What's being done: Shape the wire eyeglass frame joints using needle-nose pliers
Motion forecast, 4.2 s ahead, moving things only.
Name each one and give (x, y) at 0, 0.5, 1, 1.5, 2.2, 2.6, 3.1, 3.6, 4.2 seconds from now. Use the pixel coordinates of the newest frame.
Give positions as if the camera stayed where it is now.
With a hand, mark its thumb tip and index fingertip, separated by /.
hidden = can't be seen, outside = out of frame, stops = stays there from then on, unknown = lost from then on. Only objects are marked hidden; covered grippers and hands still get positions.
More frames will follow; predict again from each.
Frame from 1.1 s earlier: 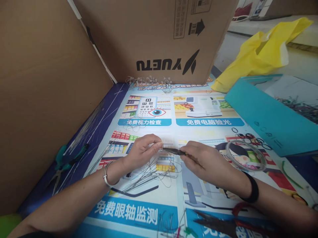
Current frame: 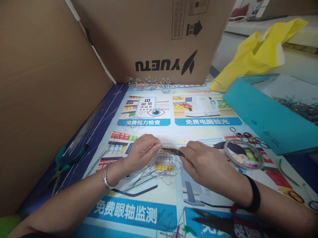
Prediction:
yellow-handled needle-nose pliers: (179, 153) (177, 153) (175, 153) (176, 152) (184, 146) (184, 146) (184, 145) (187, 143) (177, 146)
round woven wire frame: (165, 164) (166, 164) (165, 164) (165, 163) (164, 151) stops
left hand: (161, 145)/(161, 149) (161, 146)/(161, 149) (162, 147)/(163, 150) (161, 144)/(162, 148) (156, 137)/(157, 141) (156, 139)/(158, 143) (159, 143)/(161, 144) (157, 142)/(157, 145) (161, 142)/(159, 146)
right hand: (183, 156)/(183, 157) (183, 157)/(183, 158) (184, 158)/(183, 159) (183, 156)/(184, 159) (187, 150)/(185, 147) (186, 150)/(184, 144) (187, 149)/(184, 144) (190, 149)/(186, 142) (181, 149)/(180, 146)

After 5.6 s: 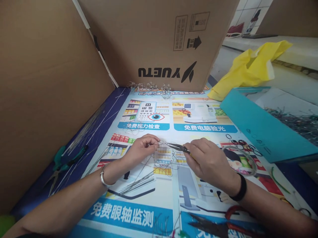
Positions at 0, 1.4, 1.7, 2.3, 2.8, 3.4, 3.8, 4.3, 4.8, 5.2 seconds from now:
left hand: (159, 146)/(158, 149) (159, 147)/(159, 151) (160, 147)/(160, 150) (159, 146)/(159, 149) (156, 140)/(160, 145) (157, 143)/(158, 143) (158, 147)/(158, 143) (155, 164)/(159, 152) (156, 153)/(156, 154) (156, 155)/(157, 154)
right hand: (187, 153)/(184, 146) (183, 152)/(183, 150) (183, 152)/(183, 150) (184, 151)/(185, 153) (182, 154)/(180, 149) (181, 153)/(179, 150) stops

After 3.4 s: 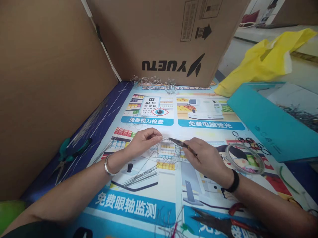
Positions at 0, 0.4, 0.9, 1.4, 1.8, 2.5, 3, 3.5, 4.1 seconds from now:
left hand: (161, 137)/(162, 138) (162, 141)/(162, 138) (159, 158)/(163, 146) (159, 148)/(159, 148) (160, 149)/(160, 148) (161, 169)/(163, 144) (165, 171)/(166, 152) (164, 172)/(167, 148) (162, 157)/(170, 140)

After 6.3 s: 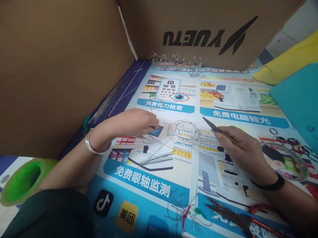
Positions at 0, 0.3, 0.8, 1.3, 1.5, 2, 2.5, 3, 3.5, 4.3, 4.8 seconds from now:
yellow-handled needle-nose pliers: (219, 131) (218, 131) (218, 132) (216, 133) (214, 133) (213, 132) (212, 134) (211, 134) (210, 134) stops
thin silver wire piece: hidden hidden hidden hidden hidden hidden (177, 226) (177, 226) (177, 225) (175, 231) outside
red-wrapped wire piece: (185, 217) (185, 217) (185, 217) (185, 217) (185, 217) (185, 217) (185, 217) (185, 217) (185, 217) (179, 211) (179, 209)
right hand: (216, 134)/(213, 133) (217, 136)/(214, 134) (217, 136)/(213, 132) (217, 137)/(211, 134) (215, 137)/(209, 134) (215, 138)/(208, 134) (214, 139)/(208, 136) (212, 139)/(207, 137) stops

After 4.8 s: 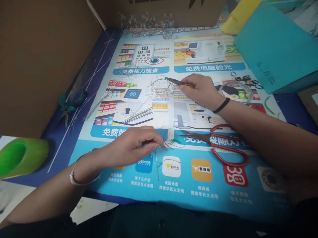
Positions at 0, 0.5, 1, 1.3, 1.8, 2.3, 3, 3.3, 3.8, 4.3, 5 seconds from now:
yellow-handled needle-nose pliers: (179, 83) (189, 78) (161, 119) (164, 117) (165, 113) (165, 112) (193, 73) (188, 76) (182, 87) (182, 89) (182, 86)
thin silver wire piece: (157, 156) (155, 145) (155, 140) (155, 139) (154, 136) (155, 135) (176, 104) (175, 97) (172, 103) (174, 105) (173, 115)
left hand: (158, 144)/(164, 148) (156, 133)/(152, 133) (154, 129)/(151, 129) (155, 128)/(155, 128) (153, 125)/(151, 128) (153, 123)/(153, 125) (177, 88)/(171, 92) (177, 86)/(171, 91) (172, 88)/(169, 94) (173, 93)/(171, 97) (141, 66)/(142, 70)
right hand: (181, 87)/(179, 88) (180, 87)/(183, 88) (160, 130)/(165, 133) (160, 126)/(165, 130) (159, 126)/(163, 126) (157, 123)/(163, 123) (180, 86)/(183, 89) (178, 84)/(182, 88) (174, 94)/(177, 96) (174, 98)/(178, 99) (183, 84)/(176, 97)

